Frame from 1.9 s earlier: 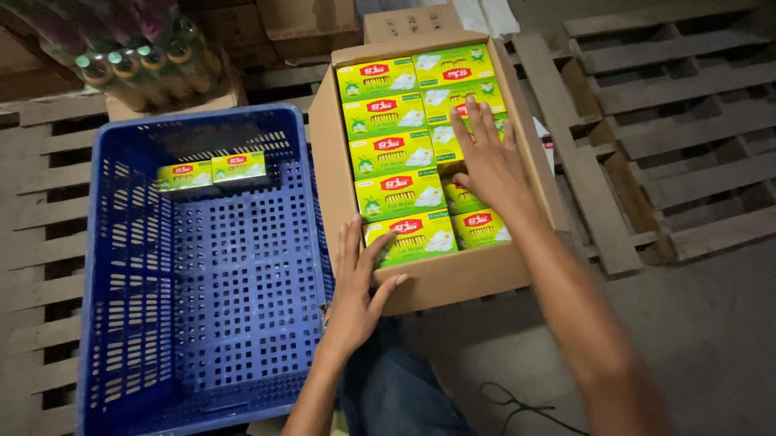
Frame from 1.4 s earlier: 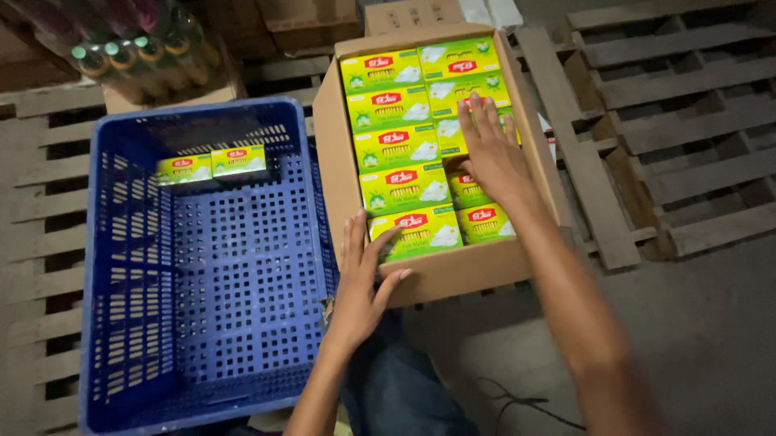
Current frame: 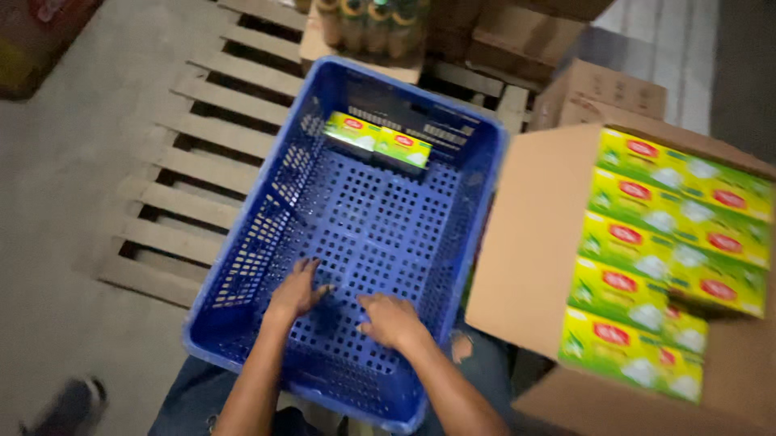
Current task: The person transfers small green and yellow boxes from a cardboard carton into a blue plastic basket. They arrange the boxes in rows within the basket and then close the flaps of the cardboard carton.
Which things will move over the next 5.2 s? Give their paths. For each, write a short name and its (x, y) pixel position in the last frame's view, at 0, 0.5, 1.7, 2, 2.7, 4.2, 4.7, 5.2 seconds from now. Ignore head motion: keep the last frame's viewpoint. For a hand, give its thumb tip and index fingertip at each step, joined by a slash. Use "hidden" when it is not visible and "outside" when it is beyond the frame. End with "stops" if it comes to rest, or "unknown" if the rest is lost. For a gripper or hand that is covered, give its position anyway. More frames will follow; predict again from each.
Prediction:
green and yellow tea box: (352, 133) (352, 133) (346, 253) (353, 283) (517, 423) (716, 336) (719, 332) (721, 332)
left hand: (329, 289)/(321, 262) (331, 171)/(342, 147) (339, 274)/(329, 236) (341, 308)/(341, 246) (492, 405)/(499, 291) (571, 405)/(621, 374) (568, 405)/(616, 374) (563, 394)/(612, 373)
right hand: (362, 325)/(358, 299) (359, 350)/(351, 304) (357, 334)/(354, 295) (396, 286)/(382, 266) (493, 391)/(492, 310) (746, 312)/(766, 309) (719, 319)/outside (667, 294)/(684, 252)

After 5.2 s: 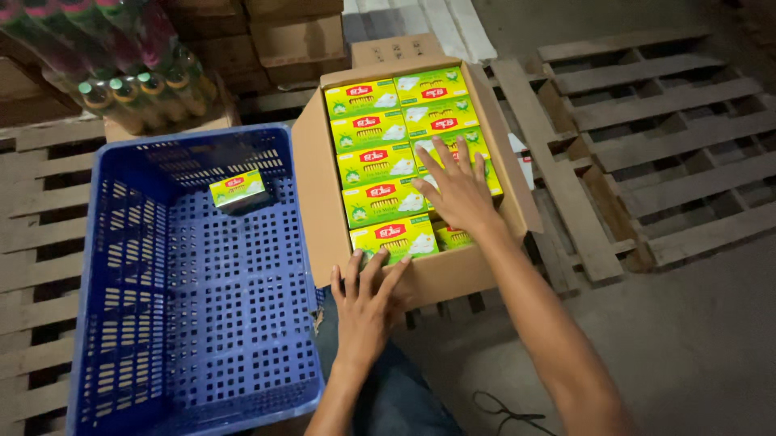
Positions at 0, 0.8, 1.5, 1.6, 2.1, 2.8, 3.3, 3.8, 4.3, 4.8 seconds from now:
green and yellow tea box: (239, 191) (239, 191) (239, 191) (239, 191) (239, 191) (239, 191) (241, 198) (236, 295) (216, 331) (342, 344)
left hand: (398, 298)/(404, 260) (385, 299)/(401, 256) (394, 311)/(349, 252) (370, 309)/(322, 258) (237, 305)/(196, 292) (241, 227)/(206, 189) (244, 223)/(225, 193) (247, 318)/(218, 302) (217, 363)/(205, 305) (324, 359)/(310, 273)
right hand: (415, 183)/(418, 147) (431, 168)/(433, 137) (370, 179)/(355, 154) (328, 204)/(310, 181) (256, 300)/(264, 278) (254, 346)/(262, 317) (259, 333)/(265, 299) (255, 333)/(262, 306) (252, 327)/(237, 296) (336, 379)/(329, 278)

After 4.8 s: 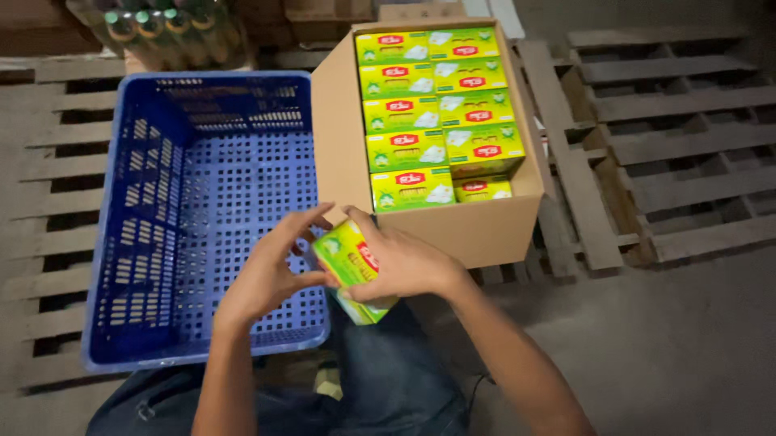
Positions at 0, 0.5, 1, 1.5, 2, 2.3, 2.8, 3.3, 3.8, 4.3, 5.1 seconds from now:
green and yellow tea box: (356, 269) (401, 235) (449, 204) (508, 173) (488, 183) (487, 185) (495, 182) (494, 183) (503, 183) stops
left hand: (336, 286)/(332, 203) (408, 324)/(377, 233) (427, 245)/(394, 176) (429, 262)/(426, 206) (429, 260)/(425, 205) (426, 262)/(426, 205) (427, 260)/(425, 206) (426, 261)/(426, 209) (400, 286)/(438, 226) (435, 288)/(428, 210) (401, 236)/(386, 190)
right hand: (348, 300)/(348, 212) (395, 228)/(410, 191) (474, 182)/(476, 152) (540, 154)/(544, 141) (509, 168)/(526, 155) (506, 178)/(509, 162) (489, 190)/(490, 177) (480, 190)/(484, 175) (457, 283)/(466, 222) (479, 282)/(461, 232) (500, 208)/(532, 188)

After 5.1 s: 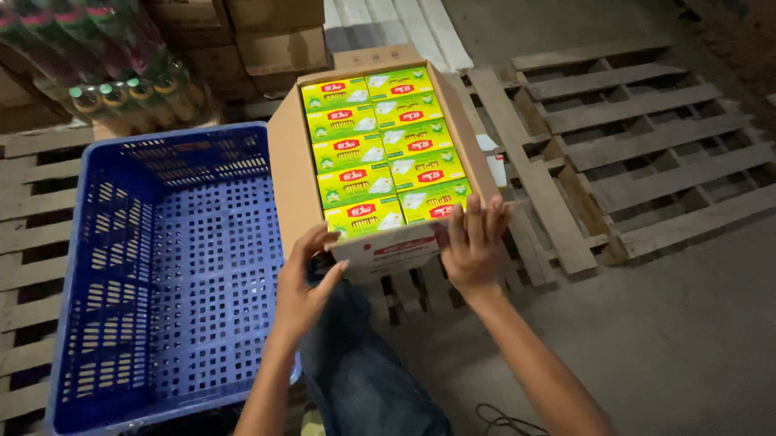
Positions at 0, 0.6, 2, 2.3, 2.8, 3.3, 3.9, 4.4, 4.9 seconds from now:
left hand: (346, 263)/(325, 221) (383, 262)/(367, 215) (325, 139)/(320, 119) (335, 111)/(318, 86) (316, 107)/(272, 74) (320, 126)/(331, 109) (359, 149)/(344, 120) (374, 149)/(355, 120) (415, 192)/(404, 142)
right hand: (437, 225)/(455, 204) (406, 211)/(404, 183) (421, 79)/(421, 73) (414, 64)/(421, 83) (418, 65)/(424, 53) (415, 114)/(406, 97) (378, 150)/(381, 116) (386, 140)/(381, 113) (501, 185)/(529, 183)

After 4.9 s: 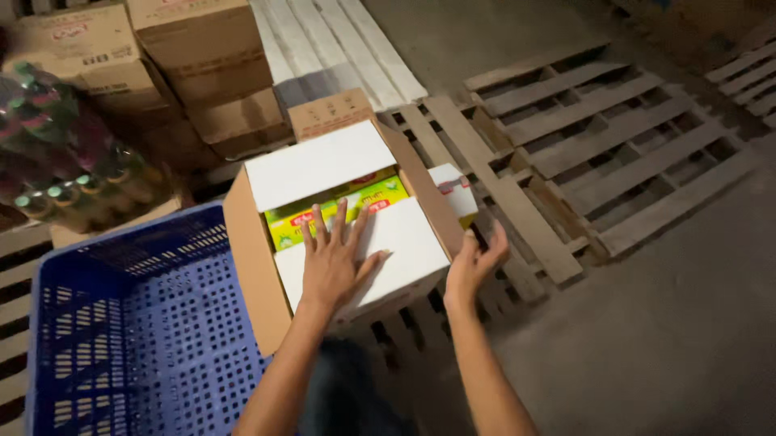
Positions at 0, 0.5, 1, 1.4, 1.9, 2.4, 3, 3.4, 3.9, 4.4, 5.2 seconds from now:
white cardboard carton: (346, 220) (349, 226) (344, 225) (345, 224) (346, 221) (343, 214) (345, 219) (341, 218) (323, 222) (338, 218) (342, 215)
left hand: (385, 255)/(365, 206) (398, 278)/(384, 244) (388, 275)/(382, 251) (369, 225)/(329, 180) (350, 232)/(321, 200) (347, 252)/(328, 221) (355, 263)/(335, 232) (278, 349)/(274, 343) (239, 350)/(230, 316) (358, 304)/(344, 269) (375, 296)/(354, 256)
right hand: (468, 233)/(495, 225) (463, 242)/(481, 224) (447, 245)/(442, 239) (442, 249)/(435, 230) (382, 292)/(384, 250) (367, 236)/(356, 215) (369, 240)/(362, 221) (388, 236)/(380, 238) (379, 235)/(375, 238) (375, 246)/(369, 227) (366, 249)/(347, 235)

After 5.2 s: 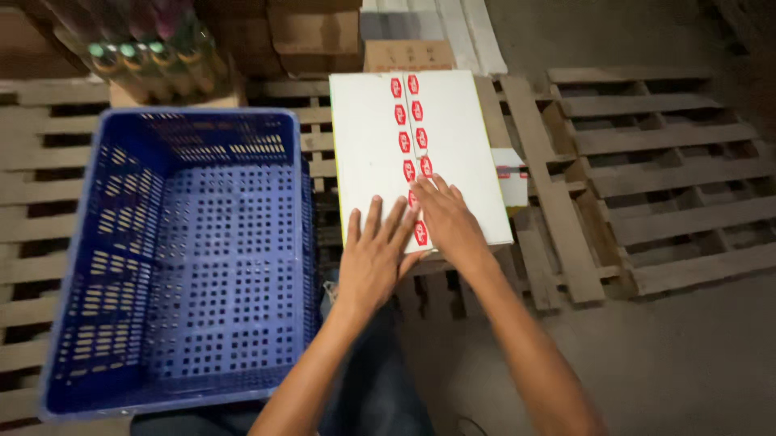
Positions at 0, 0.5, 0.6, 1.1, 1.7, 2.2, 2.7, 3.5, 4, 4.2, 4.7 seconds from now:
left hand: (425, 254)/(416, 208) (416, 260)/(443, 232) (421, 260)/(441, 232) (417, 253)/(437, 228) (421, 272)/(428, 241) (383, 234)/(332, 196) (393, 231)/(343, 199) (371, 253)/(370, 226) (332, 315)/(309, 271) (281, 316)/(267, 288) (292, 338)/(284, 319)
right hand: (424, 206)/(410, 186) (406, 165)/(410, 142) (403, 156)/(406, 131) (400, 131)/(397, 111) (431, 218)/(418, 197) (456, 217)/(490, 190) (461, 217)/(492, 193) (498, 230)/(507, 215) (420, 299)/(440, 282) (321, 336)/(310, 325) (301, 345)/(307, 340)

